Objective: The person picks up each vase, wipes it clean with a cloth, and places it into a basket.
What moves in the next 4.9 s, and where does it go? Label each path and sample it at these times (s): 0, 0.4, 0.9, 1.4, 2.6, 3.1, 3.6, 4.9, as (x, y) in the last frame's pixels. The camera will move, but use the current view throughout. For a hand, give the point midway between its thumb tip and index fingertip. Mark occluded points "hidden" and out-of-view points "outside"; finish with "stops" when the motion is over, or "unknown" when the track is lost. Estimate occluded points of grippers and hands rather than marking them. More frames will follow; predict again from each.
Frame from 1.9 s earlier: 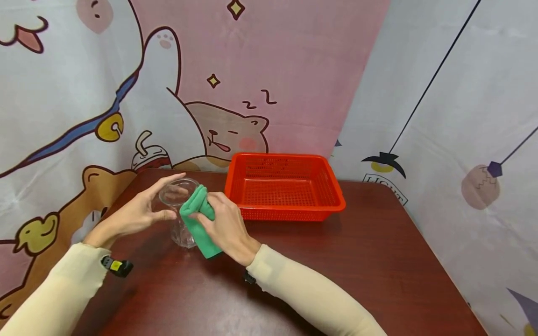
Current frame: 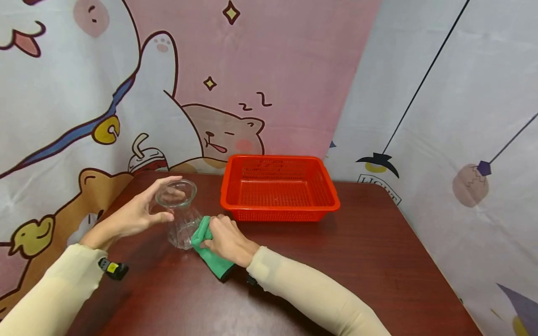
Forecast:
green cloth: (211, 249) (208, 244) (200, 234) (197, 219) (197, 225) (203, 233) (210, 244) (210, 246)
right hand: (212, 244) (209, 236) (201, 222) (198, 202) (197, 213) (202, 226) (208, 237) (208, 236)

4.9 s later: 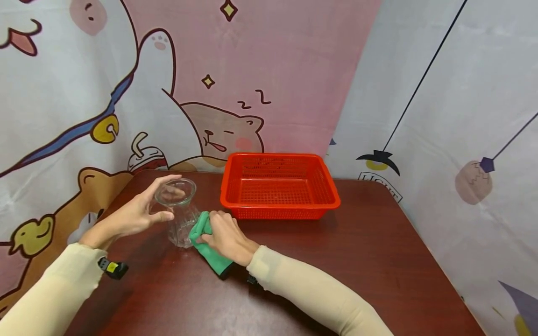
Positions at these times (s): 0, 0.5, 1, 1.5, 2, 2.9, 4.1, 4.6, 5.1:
green cloth: (209, 245) (200, 233) (195, 220) (194, 217) (195, 218) (203, 234) (212, 247) (209, 243) (206, 239)
right hand: (208, 234) (200, 221) (195, 203) (194, 202) (195, 205) (203, 227) (209, 236) (207, 232) (204, 228)

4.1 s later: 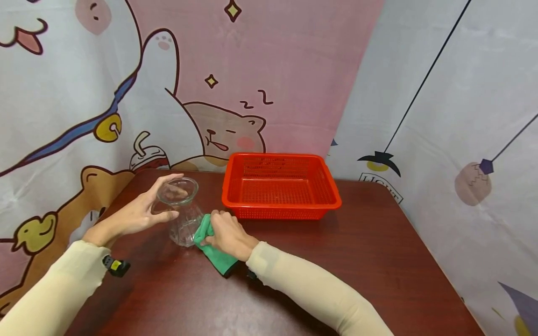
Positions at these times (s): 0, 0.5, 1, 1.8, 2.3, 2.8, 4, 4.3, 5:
green cloth: (214, 246) (211, 242) (208, 238) (200, 225) (198, 221) (198, 217) (197, 222) (198, 226) (204, 237)
right hand: (211, 235) (210, 231) (207, 227) (199, 212) (197, 206) (198, 198) (199, 210) (198, 215) (203, 226)

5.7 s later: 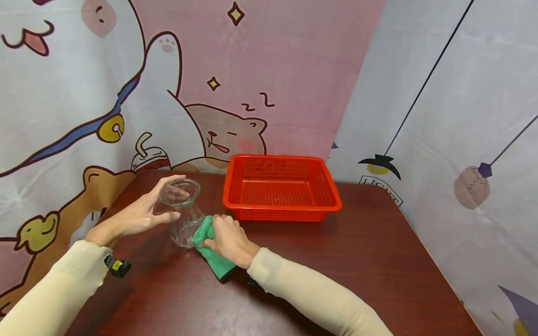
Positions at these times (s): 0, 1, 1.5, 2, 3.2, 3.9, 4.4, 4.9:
green cloth: (213, 249) (210, 245) (203, 233) (202, 218) (223, 222) (223, 224) stops
right hand: (211, 239) (209, 232) (203, 219) (202, 204) (222, 208) (222, 210) stops

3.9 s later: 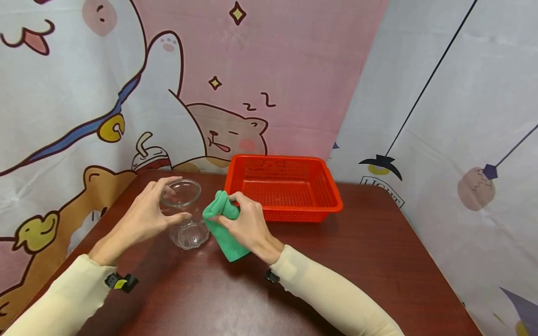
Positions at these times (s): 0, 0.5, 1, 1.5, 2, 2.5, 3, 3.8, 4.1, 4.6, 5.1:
green cloth: (224, 225) (223, 227) (222, 228) (208, 225) (202, 222) (203, 229) (209, 237) (217, 251) stops
right hand: (223, 211) (222, 213) (221, 214) (205, 209) (198, 211) (199, 221) (207, 231) (213, 243) stops

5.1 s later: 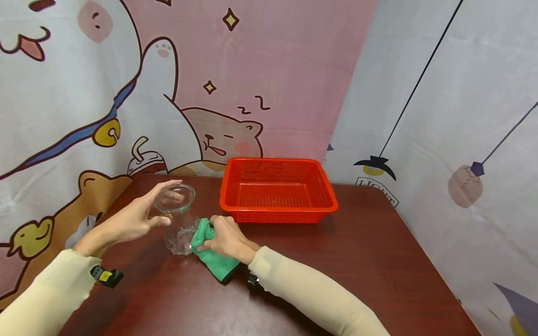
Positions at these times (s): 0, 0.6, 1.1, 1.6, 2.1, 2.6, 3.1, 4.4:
green cloth: (213, 251) (209, 244) (204, 237) (200, 226) (198, 223) (197, 223) (199, 224) (213, 252)
right hand: (208, 242) (202, 236) (198, 224) (195, 213) (197, 204) (195, 207) (196, 210) (208, 243)

